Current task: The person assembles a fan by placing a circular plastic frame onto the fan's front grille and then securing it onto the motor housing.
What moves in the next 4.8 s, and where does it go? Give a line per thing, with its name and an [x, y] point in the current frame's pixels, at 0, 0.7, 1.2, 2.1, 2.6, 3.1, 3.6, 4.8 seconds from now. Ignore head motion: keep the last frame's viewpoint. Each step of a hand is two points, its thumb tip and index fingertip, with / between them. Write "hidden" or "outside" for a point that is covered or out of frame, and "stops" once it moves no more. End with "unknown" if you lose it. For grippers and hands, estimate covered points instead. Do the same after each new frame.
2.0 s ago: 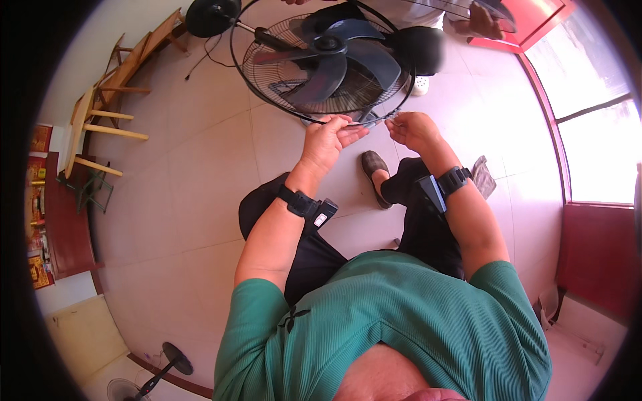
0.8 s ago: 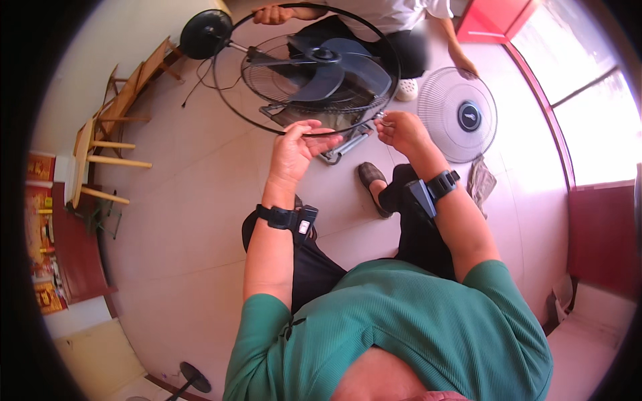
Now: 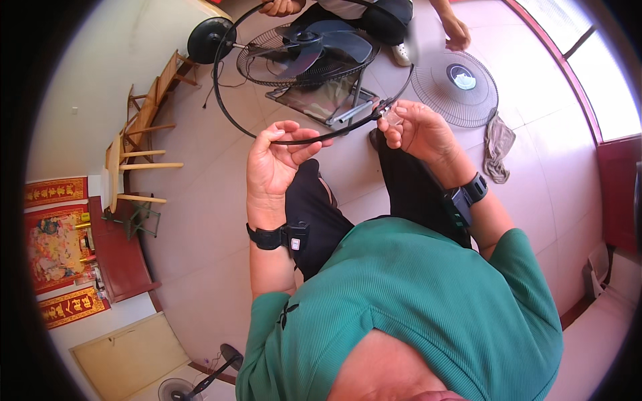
black circular plastic frame: [313, 68] [264, 48] stops
round wire front fan grille: [457, 82] [457, 82] [457, 82] [457, 82] [457, 82] [457, 82] [457, 82] [488, 93]
left hand: [277, 130]/[295, 126] [253, 197]/[269, 193] [314, 264]/[321, 263] [289, 292]/[290, 283] [226, 122]/[243, 117] [250, 69]/[274, 58] [273, 110]/[292, 105] [286, 128]/[296, 120]
right hand: [402, 107]/[391, 112] [395, 110]/[380, 120] [398, 116]/[379, 121] [399, 117]/[380, 119] [412, 101]/[394, 102] [418, 122]/[412, 124] [447, 129]/[443, 135] [551, 135]/[535, 123]

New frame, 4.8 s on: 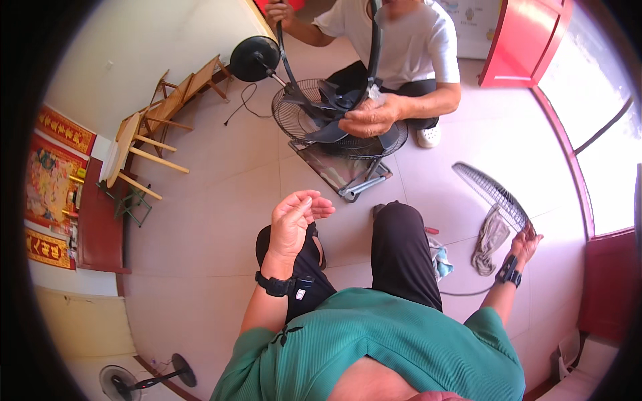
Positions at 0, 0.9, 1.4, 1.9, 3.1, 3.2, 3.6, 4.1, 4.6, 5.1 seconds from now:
round wire front fan grille: [494, 196] [504, 238] [313, 188] [293, 207] [292, 211] [291, 211] [289, 211] stops
left hand: [306, 200]/[317, 195] [379, 207]/[396, 231] [242, 225]/[251, 242] [224, 252]/[232, 261] [222, 258]/[231, 265] [221, 258]/[230, 266] stops
right hand: [542, 235]/[530, 224] [612, 326]/[592, 326] [521, 239]/[458, 252] [416, 208]/[391, 217] [407, 204]/[388, 213] [406, 204]/[386, 213] [403, 204]/[383, 213] stops

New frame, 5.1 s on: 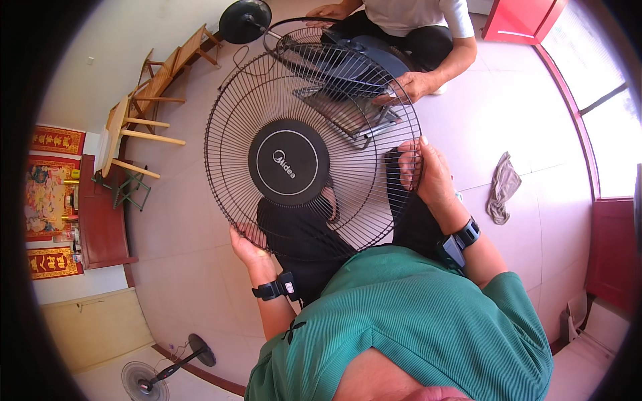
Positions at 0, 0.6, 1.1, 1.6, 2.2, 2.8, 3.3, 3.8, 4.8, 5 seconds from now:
round wire front fan grille: [300, 155] [300, 156] [300, 157] [300, 156] [300, 155] [355, 69] [348, 57] stops
left hand: [229, 222]/[240, 228] [229, 222]/[240, 229] [230, 221]/[241, 229] [230, 221]/[241, 227] [228, 219]/[241, 226] [258, 82]/[271, 89] [274, 48]/[275, 64] [276, 50]/[275, 64] [298, 45]/[291, 60] [291, 48]/[284, 65]
right hand: [424, 138]/[403, 149] [423, 137]/[403, 149] [422, 137]/[403, 149] [423, 138]/[402, 149] [424, 138]/[402, 147] [434, 79]/[430, 89] [416, 62]/[413, 67] [412, 52]/[406, 45] [418, 65]/[416, 68] [414, 65]/[412, 70]

